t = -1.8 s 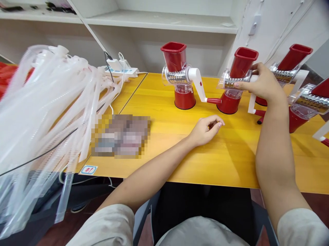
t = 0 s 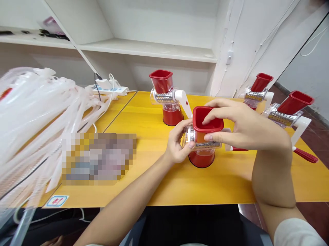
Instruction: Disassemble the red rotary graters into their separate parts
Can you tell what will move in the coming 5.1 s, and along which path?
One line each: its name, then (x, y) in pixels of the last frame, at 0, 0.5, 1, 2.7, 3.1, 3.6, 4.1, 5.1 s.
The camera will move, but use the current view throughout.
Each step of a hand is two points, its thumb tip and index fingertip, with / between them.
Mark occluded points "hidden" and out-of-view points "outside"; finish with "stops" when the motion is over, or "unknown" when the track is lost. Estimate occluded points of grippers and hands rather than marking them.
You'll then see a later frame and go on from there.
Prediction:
red food pusher: (208, 123) (209, 129) (264, 69) hidden (213, 109) stops
red food pusher: (162, 81) (162, 81) (162, 81) (162, 81) (162, 81) (162, 81) (158, 81) (214, 88)
red rotary grater: (170, 105) (170, 105) (170, 105) (170, 105) (170, 105) (170, 105) (170, 105) (164, 100)
left hand: (195, 144)/(196, 120) (197, 151)/(198, 124) (187, 152)/(198, 125) (186, 120)/(191, 125) (190, 122)/(191, 126) (176, 115)/(157, 109) (179, 120)/(162, 109) unknown
right hand: (204, 139)/(203, 132) (210, 153)/(204, 126) (290, 56)/(257, 53) unknown

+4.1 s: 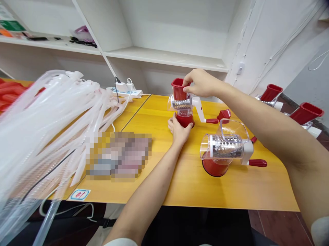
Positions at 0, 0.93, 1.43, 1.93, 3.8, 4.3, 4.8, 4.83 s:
red food pusher: (224, 116) (224, 116) (217, 115) (211, 114) (210, 109) stops
red food pusher: (179, 89) (229, 96) (214, 110) (225, 116) (216, 110) stops
red food pusher: (271, 93) (271, 93) (271, 93) (271, 93) hidden (220, 99) (227, 113) (227, 113)
red rotary grater: (183, 109) (188, 105) (193, 100) stops
right hand: (184, 92)/(185, 93) (222, 93)/(227, 94) (207, 110)/(214, 108) (217, 114)/(217, 103) unknown

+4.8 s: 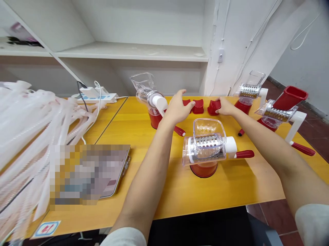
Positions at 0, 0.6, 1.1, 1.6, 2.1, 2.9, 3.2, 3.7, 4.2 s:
red food pusher: (289, 98) (289, 98) (286, 97) (287, 57) (202, 87) (220, 106) (220, 106) (225, 108) (225, 108)
left hand: (192, 102)/(187, 90) (193, 104)/(191, 94) (193, 98)/(192, 85) (199, 101)/(196, 83) (203, 98)/(199, 81) (194, 85)/(187, 75) (194, 86)/(188, 77) (196, 67)/(204, 76) (184, 156)/(180, 145)
right hand: (216, 112)/(215, 101) (212, 107)/(210, 88) (277, 103)/(285, 101) (296, 52)/(303, 46) (211, 81)/(214, 79) (219, 108)/(223, 102) (217, 108)/(221, 99) (226, 92)/(220, 92) (225, 133)/(226, 134)

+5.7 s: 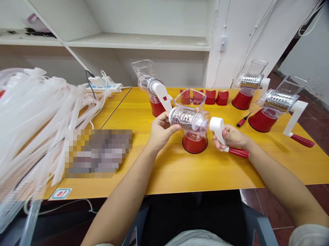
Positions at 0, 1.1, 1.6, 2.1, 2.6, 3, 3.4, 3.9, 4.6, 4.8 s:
steel grating drum: (182, 118) (174, 66) (183, 89) (189, 105) stops
white crank with red grip: (220, 136) (221, 136) (221, 136) (221, 136) (223, 148) (199, 172) (186, 176) (195, 185) (200, 193) (199, 191)
left hand: (181, 125)/(175, 121) (158, 63)/(166, 72) (175, 115)/(184, 104) (188, 133)/(179, 106) (198, 175)/(199, 165) (197, 161)/(196, 150) (184, 158)/(190, 152) (195, 172)/(196, 151) (203, 179)/(200, 157) (201, 177)/(199, 157)
right hand: (225, 132)/(216, 140) (213, 111)/(216, 107) unknown

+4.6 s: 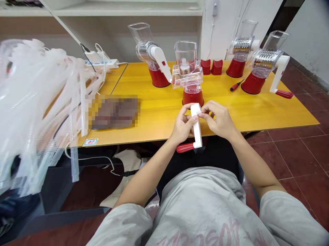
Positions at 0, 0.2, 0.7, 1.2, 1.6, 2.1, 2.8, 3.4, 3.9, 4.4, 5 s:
white crank with red grip: (197, 127) (196, 127) (193, 124) (195, 127) (195, 124) (200, 124) (194, 128) (191, 131) (187, 125) (185, 115) (186, 115)
left hand: (198, 114)/(196, 107) (197, 114)/(195, 107) (190, 110)/(194, 102) (195, 113)/(194, 106) (194, 112)/(192, 104) (205, 120)/(197, 104) (201, 111)/(202, 111) unknown
right hand: (197, 113)/(203, 117) (198, 112)/(203, 117) (198, 114)/(198, 109) (201, 113)/(198, 117) (201, 112)/(200, 109) (199, 115)/(196, 107) (202, 123)/(199, 117) (199, 125)/(202, 123) (200, 124)/(197, 117) (199, 123)/(196, 114) (200, 125)/(193, 119)

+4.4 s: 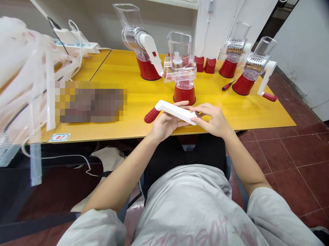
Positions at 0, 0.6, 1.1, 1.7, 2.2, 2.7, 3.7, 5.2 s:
white crank with red grip: (176, 112) (177, 112) (179, 113) (180, 114) (179, 115) (177, 112) (183, 119) (183, 117)
left hand: (177, 111)/(189, 104) (194, 126)/(192, 108) (193, 128)/(191, 104) (192, 130)/(190, 103) (193, 128)/(191, 103) (192, 126)/(192, 107) (196, 131)/(198, 112) (193, 123)/(197, 109)
right hand: (191, 120)/(187, 111) (191, 123)/(185, 117) (193, 121)/(186, 115) (192, 119)/(185, 116) (189, 127)/(184, 117) (191, 123)/(183, 115) (189, 130)/(194, 121) (186, 127)/(191, 120)

